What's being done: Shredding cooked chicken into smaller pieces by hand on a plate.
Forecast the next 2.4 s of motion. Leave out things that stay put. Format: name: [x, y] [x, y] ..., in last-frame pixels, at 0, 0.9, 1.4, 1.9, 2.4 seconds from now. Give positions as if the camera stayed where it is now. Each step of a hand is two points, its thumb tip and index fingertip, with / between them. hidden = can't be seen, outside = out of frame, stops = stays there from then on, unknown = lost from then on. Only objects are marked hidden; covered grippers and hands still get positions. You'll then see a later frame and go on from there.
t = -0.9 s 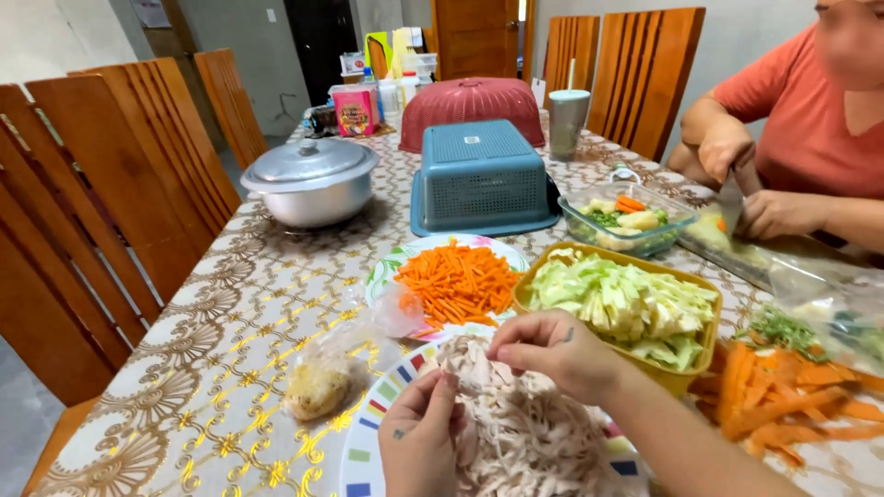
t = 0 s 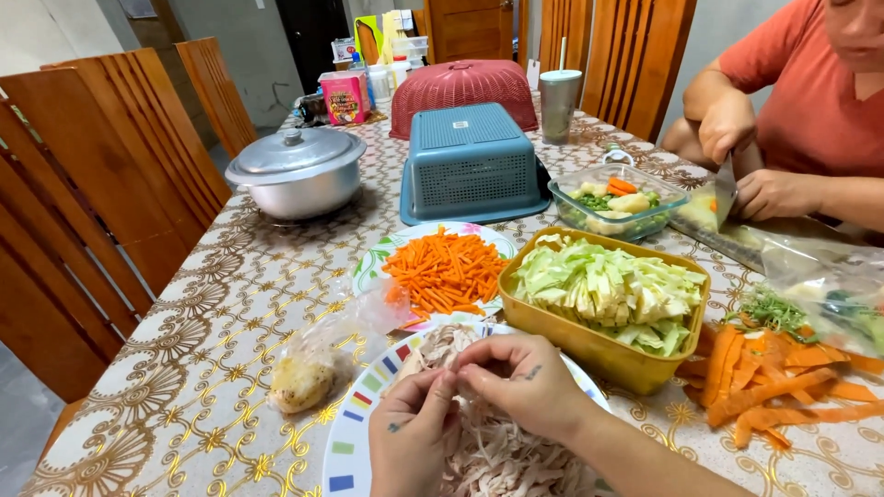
piece of cooked chicken: [454, 370] [460, 367] [436, 368] [433, 375] [458, 368]
small cabbage leaf piece: hidden hidden [512, 286] [470, 299] [470, 299]
right hand: [470, 371]/[459, 368] [471, 377]/[463, 375] [496, 257]/[494, 255] [456, 188]/[460, 194] [479, 380]/[468, 371]

